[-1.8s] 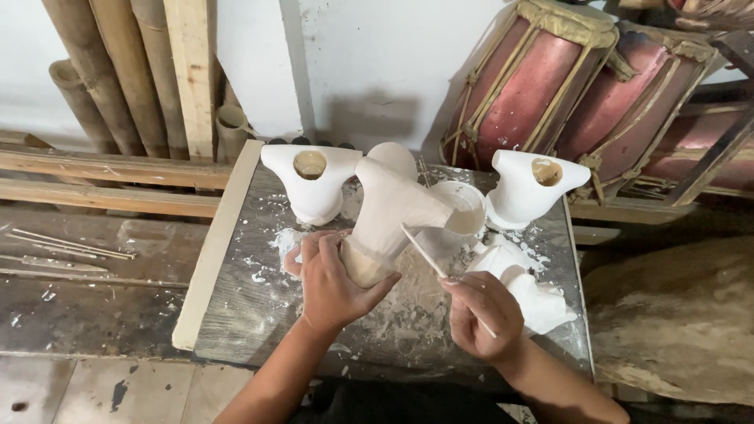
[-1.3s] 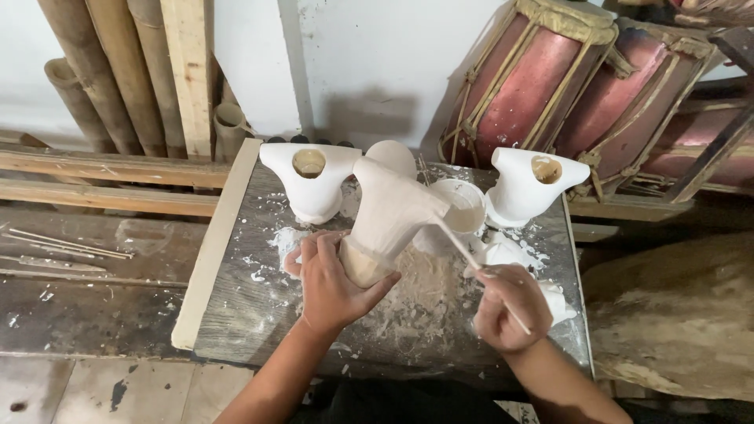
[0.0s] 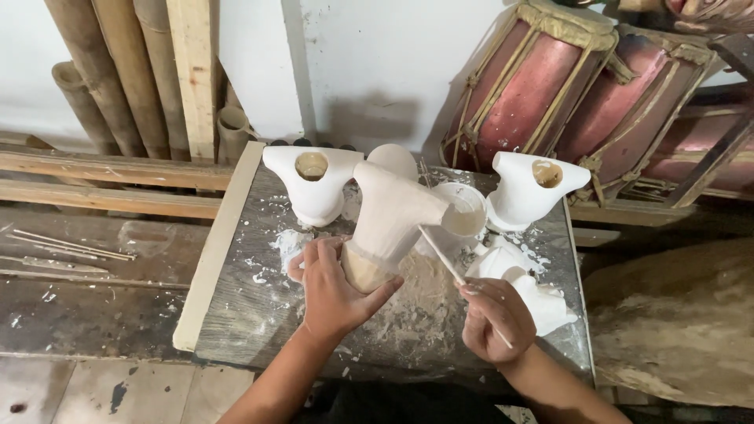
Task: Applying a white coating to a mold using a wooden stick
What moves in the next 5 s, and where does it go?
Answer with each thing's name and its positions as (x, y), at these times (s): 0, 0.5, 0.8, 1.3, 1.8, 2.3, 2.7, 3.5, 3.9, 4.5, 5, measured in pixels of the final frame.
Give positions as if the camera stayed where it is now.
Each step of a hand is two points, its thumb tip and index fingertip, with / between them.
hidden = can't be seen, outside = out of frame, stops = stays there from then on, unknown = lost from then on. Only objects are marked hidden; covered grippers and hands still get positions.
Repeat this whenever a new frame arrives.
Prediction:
thin wooden stick: (465, 286) (487, 276) (466, 278) (434, 295) (445, 278) (431, 283) (423, 289) (425, 283) (422, 289) (465, 281) (504, 240)
right hand: (474, 301)/(468, 289) (496, 294)/(489, 281) (465, 290)/(467, 285) (435, 297)/(429, 292) (447, 282)/(440, 277) (432, 287)/(422, 282) (424, 293)/(414, 288) (428, 293)/(416, 281) (428, 293)/(416, 283) (464, 284)/(452, 273) (511, 238)/(491, 234)

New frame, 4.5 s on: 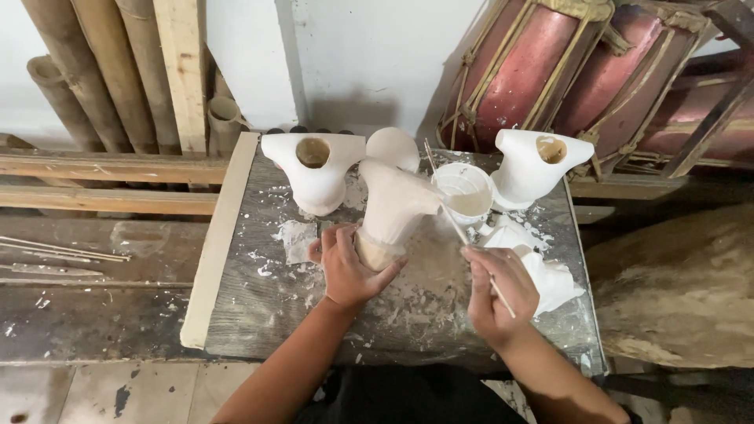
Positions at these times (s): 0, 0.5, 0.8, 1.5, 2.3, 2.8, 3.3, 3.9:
thin wooden stick: (478, 260) (517, 217) (510, 209) (511, 201) (449, 253) (434, 282) (465, 263) (444, 286)
right hand: (478, 264)/(464, 254) (525, 214)/(503, 212) (510, 201)/(493, 212) (510, 192)/(496, 202) (446, 253)/(436, 251) (432, 286)/(424, 283) (464, 269)/(452, 260) (444, 291)/(433, 288)

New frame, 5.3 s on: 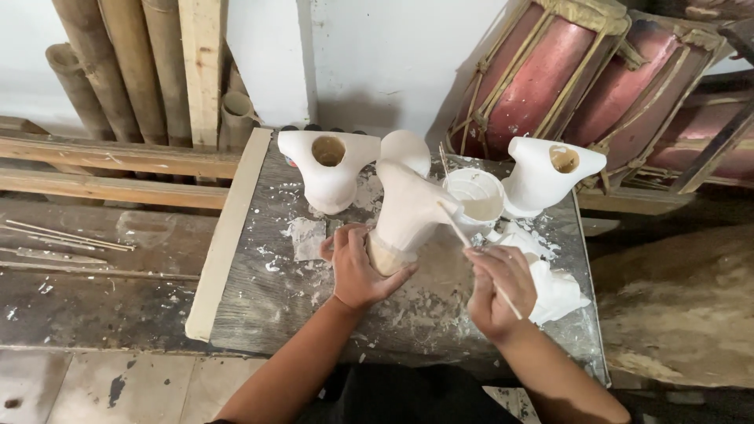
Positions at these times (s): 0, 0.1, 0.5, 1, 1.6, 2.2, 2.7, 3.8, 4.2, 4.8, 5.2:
thin wooden stick: (479, 260) (451, 279) (464, 278) (440, 297) (506, 199) (500, 193) (547, 196) (462, 260) (463, 262) (449, 285) (451, 288)
left hand: (414, 272)/(370, 236) (413, 270)/(369, 235) (409, 269)/(368, 235) (409, 276)/(376, 235) (399, 284)/(370, 239) (397, 285)/(373, 241) (400, 282)/(379, 242) (400, 274)/(373, 238) stops
right hand: (480, 265)/(468, 256) (452, 281)/(440, 276) (460, 280)/(450, 276) (442, 300)/(431, 295) (512, 193)/(527, 191) (475, 206)/(470, 206) (582, 192)/(578, 196) (473, 275)/(460, 267) (477, 281)/(463, 268) (456, 298)/(442, 291) (461, 299)/(445, 292)

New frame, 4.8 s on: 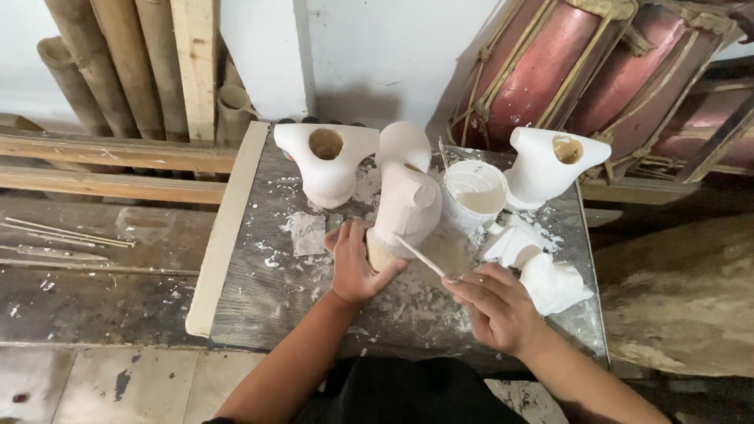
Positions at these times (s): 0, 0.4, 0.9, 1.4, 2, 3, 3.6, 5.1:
thin wooden stick: (451, 280) (454, 283) (465, 257) (442, 284) (451, 274) (458, 271) (457, 267) (465, 254)
right hand: (458, 293)/(444, 287) (464, 294)/(447, 287) (481, 273)/(467, 261) (453, 295)/(436, 284) (459, 290)/(444, 283) (478, 285)/(458, 278) (474, 279)/(457, 274) (484, 271)/(465, 260)

